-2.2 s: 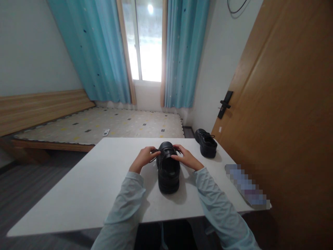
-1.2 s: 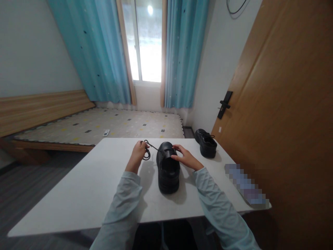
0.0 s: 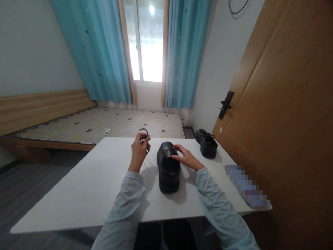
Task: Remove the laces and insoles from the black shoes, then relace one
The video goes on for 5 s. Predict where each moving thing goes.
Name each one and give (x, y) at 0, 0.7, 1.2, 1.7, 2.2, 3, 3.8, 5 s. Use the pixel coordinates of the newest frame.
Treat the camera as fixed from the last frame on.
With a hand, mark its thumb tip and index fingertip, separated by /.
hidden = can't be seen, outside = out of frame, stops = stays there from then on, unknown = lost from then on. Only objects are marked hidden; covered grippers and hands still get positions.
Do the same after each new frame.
black shoelace: (146, 140) (150, 144) (124, 145) (115, 159) (107, 163) stops
left hand: (149, 138)/(147, 137) (150, 146)/(153, 144) (121, 145)/(124, 145) (121, 155)/(117, 153) (151, 149)/(151, 146) (172, 167)/(174, 171) (174, 163)/(174, 160) (173, 168)/(173, 166)

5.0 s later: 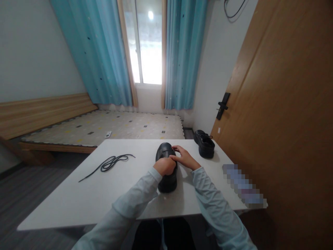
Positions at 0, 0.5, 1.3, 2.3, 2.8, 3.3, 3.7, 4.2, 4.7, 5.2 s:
gray insole: hidden hidden hidden hidden (171, 151) (169, 144) (167, 138) (172, 154) (166, 159) (161, 153)
left hand: (170, 167)/(171, 166) (171, 162)/(172, 164) (171, 157)/(173, 157) (167, 153)/(171, 152) (169, 147)/(172, 146) (168, 132)/(172, 132) (164, 119)/(168, 118) (175, 168)/(180, 169) (170, 186)/(169, 170) (158, 159)/(160, 151)
right hand: (170, 157)/(170, 148) (170, 156)/(170, 148) (172, 155)/(170, 148) (173, 150)/(170, 148) (175, 149)/(170, 148) (177, 145)/(174, 147) (174, 150)/(174, 149) (179, 146)/(179, 145) (178, 146)/(177, 141) (173, 149)/(174, 141)

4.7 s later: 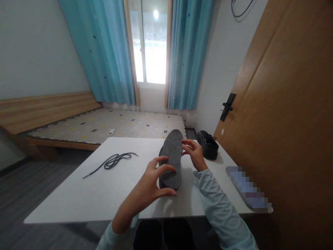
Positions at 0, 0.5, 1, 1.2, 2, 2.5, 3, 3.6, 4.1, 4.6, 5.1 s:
black leather shoe: (166, 168) (166, 168) (170, 167) (170, 168) (170, 167) (170, 167) (169, 166) (167, 164) (151, 155) (117, 155) (114, 159)
gray insole: (172, 159) (166, 153) (134, 150) (123, 152) (117, 158) (113, 163) (113, 163) (113, 163) (113, 163) hidden hidden
left hand: (175, 187)/(174, 170) (163, 159)/(164, 150) (128, 154)/(132, 147) (117, 155)/(120, 149) unknown
right hand: (183, 146)/(182, 141) (178, 149)/(178, 140) (174, 155)/(173, 146) (174, 155)/(172, 149) (174, 155)/(172, 150) (174, 155)/(172, 151) (174, 154)/(172, 151) (178, 151)/(176, 150) (177, 154)/(175, 153) stops

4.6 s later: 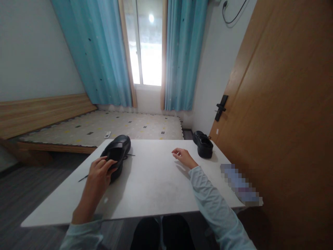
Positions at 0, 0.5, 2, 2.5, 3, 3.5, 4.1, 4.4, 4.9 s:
black leather shoe: (114, 156) (112, 160) (110, 162) stops
black leather shoe: (203, 144) (203, 144) (200, 143) (201, 144) (192, 145) (179, 153) (170, 159) (169, 161) (166, 165)
black shoelace: (203, 136) (203, 136) (203, 136) (203, 136) (192, 139) (179, 143) (170, 148) (168, 150) (165, 153)
left hand: (115, 167)/(117, 164) (110, 169)/(111, 165) (161, 164)/(166, 163) (161, 164)/(166, 164) (160, 162)/(164, 161) (158, 158)/(160, 157) (161, 156)/(161, 158) stops
right hand: (174, 154)/(172, 154) (174, 155)/(172, 154) (202, 147)/(202, 142) (202, 147)/(202, 144) (191, 145)/(192, 145) (174, 153)/(176, 153) (166, 171)/(168, 166) (165, 177)/(168, 172) (168, 177)/(164, 171)

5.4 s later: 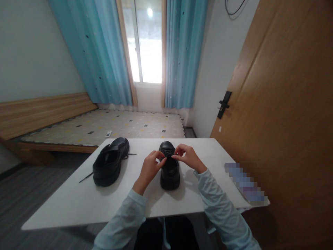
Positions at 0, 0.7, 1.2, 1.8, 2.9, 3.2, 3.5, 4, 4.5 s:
left hand: (165, 159)/(164, 158) (165, 159)/(165, 158) (165, 159)/(165, 158) (164, 159)/(165, 158) (150, 151)/(151, 152) (154, 153)/(156, 156) (168, 160)/(168, 156) (168, 159)/(170, 157) (167, 160)/(168, 155)
right hand: (171, 156)/(175, 155) (172, 154)/(175, 156) (183, 143)/(186, 147) (189, 146)/(186, 152) (173, 159)/(168, 155) stops

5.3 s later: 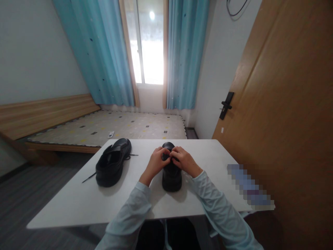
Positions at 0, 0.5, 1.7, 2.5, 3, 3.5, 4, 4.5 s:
black shoelace: (169, 155) (169, 154) (170, 154) (171, 155) (171, 155) (173, 155) (181, 158) (179, 158)
right hand: (173, 158)/(170, 158) (171, 159)/(171, 159) (176, 156)/(171, 157) (173, 163)/(172, 161) (173, 160)/(173, 161) (172, 165)/(178, 163) (199, 141)/(192, 153) (178, 151)/(180, 153)

